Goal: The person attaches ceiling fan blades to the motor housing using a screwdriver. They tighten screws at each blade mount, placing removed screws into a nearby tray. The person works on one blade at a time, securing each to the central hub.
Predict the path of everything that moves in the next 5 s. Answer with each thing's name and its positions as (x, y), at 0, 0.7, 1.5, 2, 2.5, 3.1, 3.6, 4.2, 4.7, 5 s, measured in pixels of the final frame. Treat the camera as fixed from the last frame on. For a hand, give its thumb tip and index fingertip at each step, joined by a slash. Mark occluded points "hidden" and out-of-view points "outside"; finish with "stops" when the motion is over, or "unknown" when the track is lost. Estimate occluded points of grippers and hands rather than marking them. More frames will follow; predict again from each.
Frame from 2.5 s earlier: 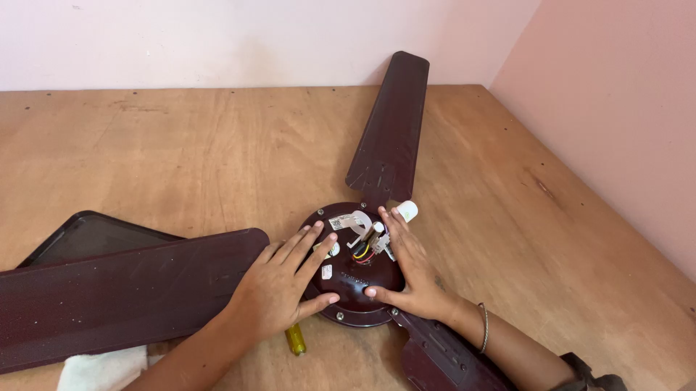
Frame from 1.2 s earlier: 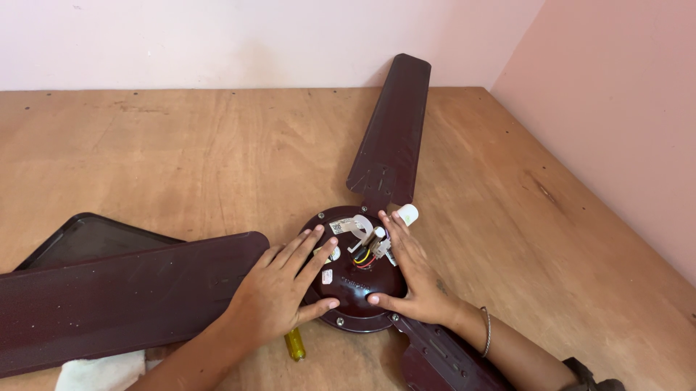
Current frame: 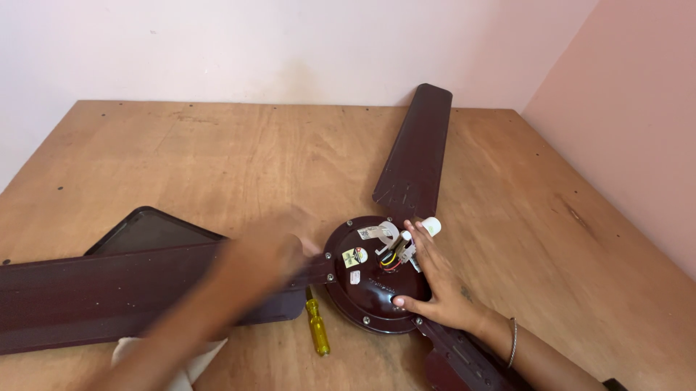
black plastic tray: (154, 241) (212, 215) (242, 204) stops
yellow screwdriver: (316, 325) (316, 325) (327, 338) (312, 210) (330, 215) (354, 219) (368, 228) (382, 219) (375, 219) (361, 218)
maroon ceiling fan motor with blades: (380, 274) (380, 274) (389, 268) (392, 276) stops
left hand: (304, 255)/(301, 222) (198, 190)/(196, 190) (326, 349)/(321, 338) (306, 219)/(293, 190) (326, 226)/(309, 203) (351, 235)/(344, 196) (374, 237)/(358, 218) (373, 233)/(392, 193) (367, 229)/(365, 213) (371, 217)/(338, 211)
right hand: (394, 302)/(412, 226) (395, 306)/(416, 222) (355, 334)/(352, 265) (344, 309)/(357, 240) (347, 306)/(357, 240) (346, 309)/(359, 241) (337, 283)/(363, 254) (350, 252)/(358, 249) (349, 252)/(357, 248) (347, 257)/(359, 237)

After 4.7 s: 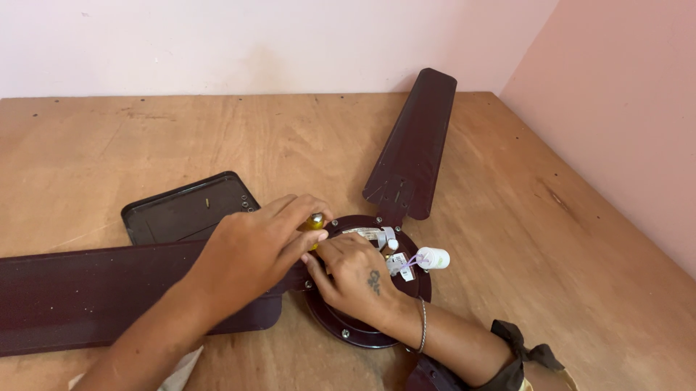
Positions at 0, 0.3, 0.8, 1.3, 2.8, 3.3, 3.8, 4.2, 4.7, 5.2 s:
yellow screwdriver: (314, 227) (300, 226) (307, 240) (303, 232) (308, 240) (314, 234) (311, 233) (316, 237) (316, 233) (317, 225)
left hand: (318, 235)/(316, 216) (323, 221)/(285, 217) (308, 236)/(334, 213) (328, 229)/(292, 216) (331, 235)/(300, 227) (315, 249)/(332, 179) (330, 238)/(315, 222) (324, 251)/(345, 216) (335, 236)/(307, 220) (322, 237)/(328, 209)
right hand: (308, 260)/(317, 254) (305, 266)/(317, 242) (307, 256)/(311, 239) (309, 255)/(318, 240) (322, 257)/(318, 229) (314, 258)/(323, 238) (308, 267)/(314, 242) (320, 255)/(325, 239) (312, 262)/(316, 229) (313, 256)/(316, 237)

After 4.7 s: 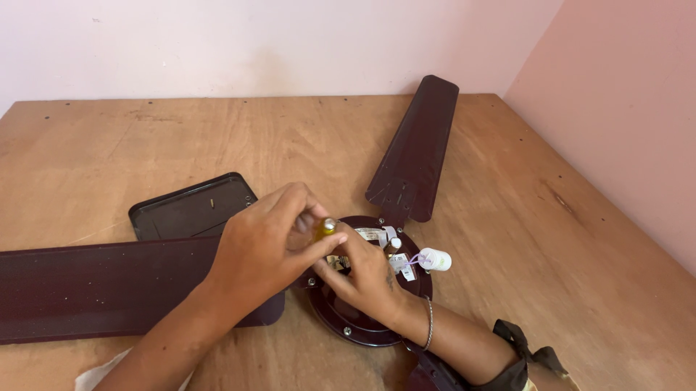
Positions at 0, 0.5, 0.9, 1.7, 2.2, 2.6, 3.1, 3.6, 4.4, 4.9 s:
yellow screwdriver: (324, 230) (325, 222) (325, 227) (332, 220) (321, 212) (246, 249) (255, 263) (186, 233) (278, 244) (286, 243)
left hand: (343, 233)/(316, 218) (330, 234)/(336, 207) (336, 245)/(351, 206) (334, 236)/(352, 201) (335, 212)/(322, 188) (304, 245)/(299, 219) (312, 259)/(296, 252) (247, 206)/(222, 211) (289, 228)/(270, 222) (298, 231)/(282, 227)
right hand: (319, 259)/(324, 227) (320, 253)/(324, 234) (324, 252)/(326, 233) (330, 249)/(334, 226) (340, 257)/(327, 219) (343, 254)/(324, 216) (339, 256)/(321, 220) (307, 272)/(309, 256) (306, 299)/(316, 241) (307, 299)/(317, 242)

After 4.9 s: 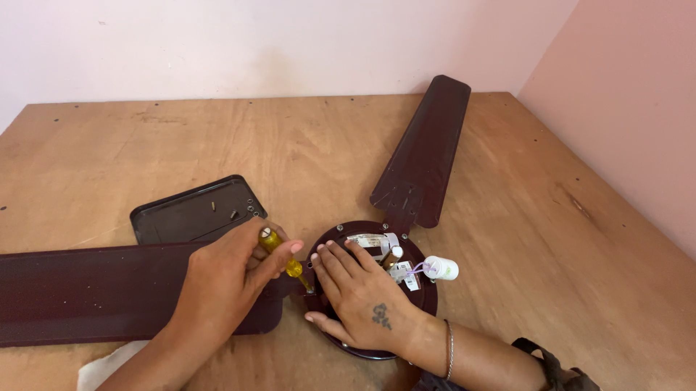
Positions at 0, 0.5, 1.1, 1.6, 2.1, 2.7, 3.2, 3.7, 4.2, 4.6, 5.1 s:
yellow screwdriver: (285, 257) (288, 261) (307, 261) (308, 262) (320, 263) (303, 253) (314, 257) (314, 255) (314, 259) (323, 260) (319, 247)
left hand: (298, 245)/(281, 239) (303, 252)/(283, 243) (305, 274)/(324, 222) (306, 265)/(320, 236) (341, 267)/(323, 236) (327, 248)/(287, 244) (323, 267)/(328, 230) (327, 266)/(324, 224) (338, 261)/(315, 238) (326, 271)/(345, 235) (323, 262)/(337, 209)
right hand: (308, 315)/(319, 254) (303, 315)/(318, 256) (310, 279)/(311, 260) (314, 283)/(307, 265) (318, 282)/(316, 264) (310, 289)/(311, 264) (313, 286)/(310, 265) (317, 281)/(314, 269) (320, 285)/(315, 265) (322, 283)/(314, 266) (325, 278)/(318, 260)

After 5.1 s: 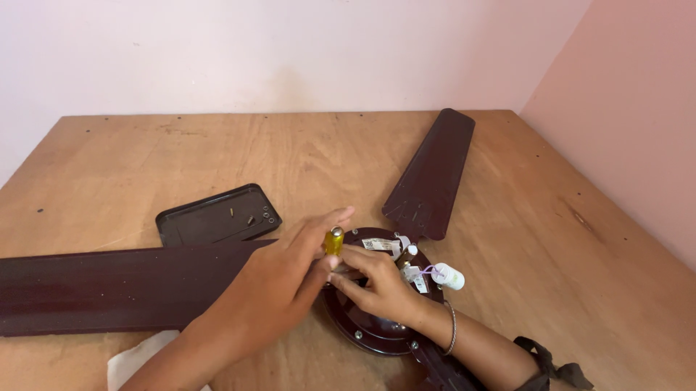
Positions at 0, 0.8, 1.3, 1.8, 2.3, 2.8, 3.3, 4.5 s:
left hand: (338, 260)/(351, 211) (338, 268)/(349, 238) (353, 257)/(326, 241) (351, 255)/(318, 239) (346, 257)/(327, 239) (343, 263)/(359, 235) (358, 250)/(318, 235) (351, 254)/(345, 233)

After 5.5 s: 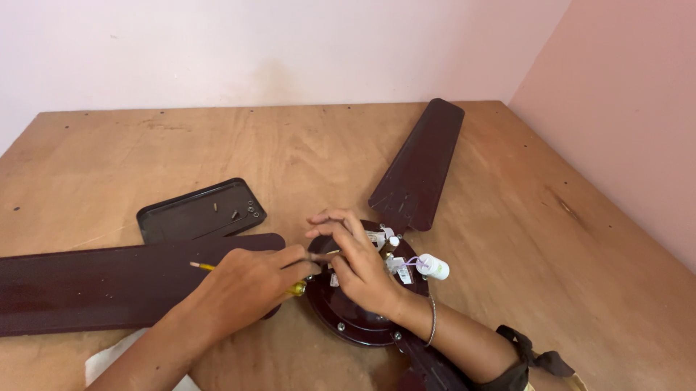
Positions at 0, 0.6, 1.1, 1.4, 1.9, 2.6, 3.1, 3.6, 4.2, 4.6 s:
yellow screwdriver: (259, 280) (263, 276) (265, 275) (273, 286) (186, 230) (201, 290) (168, 297) (225, 290) (291, 309) (308, 292)
maroon fan blade: (128, 287) (128, 287) (128, 287) (128, 287) (128, 287) (124, 318) (112, 327) (143, 313) stops
maroon ceiling fan motor with blades: (368, 282) (367, 283) (369, 281) (367, 278) (363, 278) (367, 282) (354, 286) (335, 275) (354, 260) (344, 248)
left hand: (293, 288)/(309, 271) (299, 284)/(302, 267) (309, 288)/(300, 268) (315, 294)/(297, 277) (239, 220)/(218, 221) (267, 307)/(249, 281) (243, 305)/(214, 287) (243, 291)/(241, 273) (318, 308)/(300, 298) (330, 290)/(317, 275)
right hand: (340, 258)/(310, 236) (338, 262)/(309, 241) (334, 260)/(310, 243) (330, 258)/(309, 245) (311, 277)/(302, 261) (307, 272)/(304, 264) (302, 289)/(293, 273) (373, 305)/(360, 287) (409, 269)/(389, 273) (396, 249)/(377, 259)

